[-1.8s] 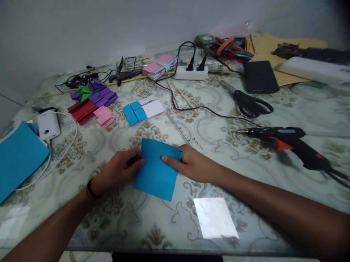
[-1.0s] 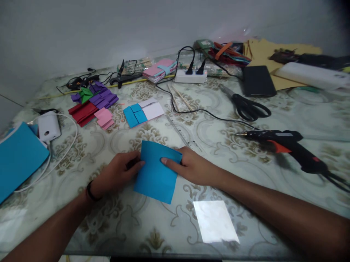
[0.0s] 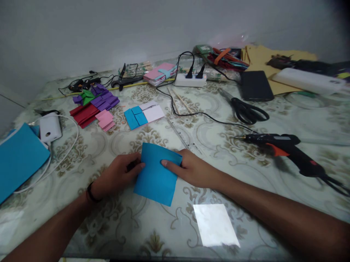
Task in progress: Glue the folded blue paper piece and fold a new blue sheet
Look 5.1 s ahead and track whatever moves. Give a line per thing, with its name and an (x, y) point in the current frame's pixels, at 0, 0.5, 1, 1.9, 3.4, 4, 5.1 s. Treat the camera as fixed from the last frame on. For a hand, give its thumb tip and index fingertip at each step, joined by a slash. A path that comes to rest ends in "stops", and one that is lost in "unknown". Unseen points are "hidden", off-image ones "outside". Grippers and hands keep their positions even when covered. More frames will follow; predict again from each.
square blue paper sheet: (157, 174) (158, 174) (157, 174) (156, 171) (159, 181) stops
left hand: (145, 164)/(137, 171) (145, 162)/(137, 172) (144, 162)/(137, 171) (143, 160)/(138, 167) (142, 160)/(148, 151) stops
right hand: (160, 162)/(177, 172) (160, 162)/(174, 171) (160, 162)/(174, 171) (160, 156)/(175, 180) (162, 152)/(175, 166) (163, 151)/(176, 165) (162, 153)/(176, 169)

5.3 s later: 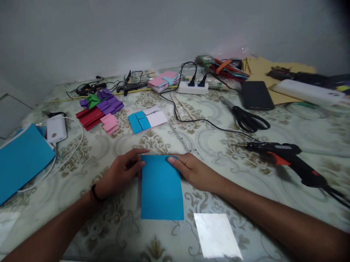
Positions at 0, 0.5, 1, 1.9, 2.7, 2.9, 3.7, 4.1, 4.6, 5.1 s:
square blue paper sheet: (161, 186) (161, 182) (159, 177) (157, 173) (156, 169) (155, 164) (155, 160) (154, 160) (153, 157) (153, 156)
left hand: (145, 162)/(150, 153) (144, 160)/(146, 147) (145, 160)/(145, 151) (144, 160)/(137, 171) (145, 160)/(136, 172) (143, 157)/(137, 169) (144, 157)/(138, 169) (144, 158)/(140, 166) stops
right hand: (165, 157)/(177, 172) (165, 157)/(179, 171) (165, 158)/(177, 173) (164, 159)/(175, 177) (163, 158)/(174, 174) (163, 160)/(172, 175) (164, 159)/(173, 175) (163, 162)/(173, 177) (162, 163)/(171, 177) (162, 166)/(172, 179)

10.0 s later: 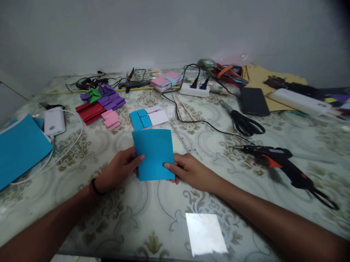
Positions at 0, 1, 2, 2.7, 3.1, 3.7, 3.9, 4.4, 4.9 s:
square blue paper sheet: (155, 154) (159, 158) stops
left hand: (146, 156)/(141, 163) (149, 161)/(144, 169) stops
right hand: (163, 164)/(170, 175) (163, 165)/(174, 175) (163, 165)/(175, 176) stops

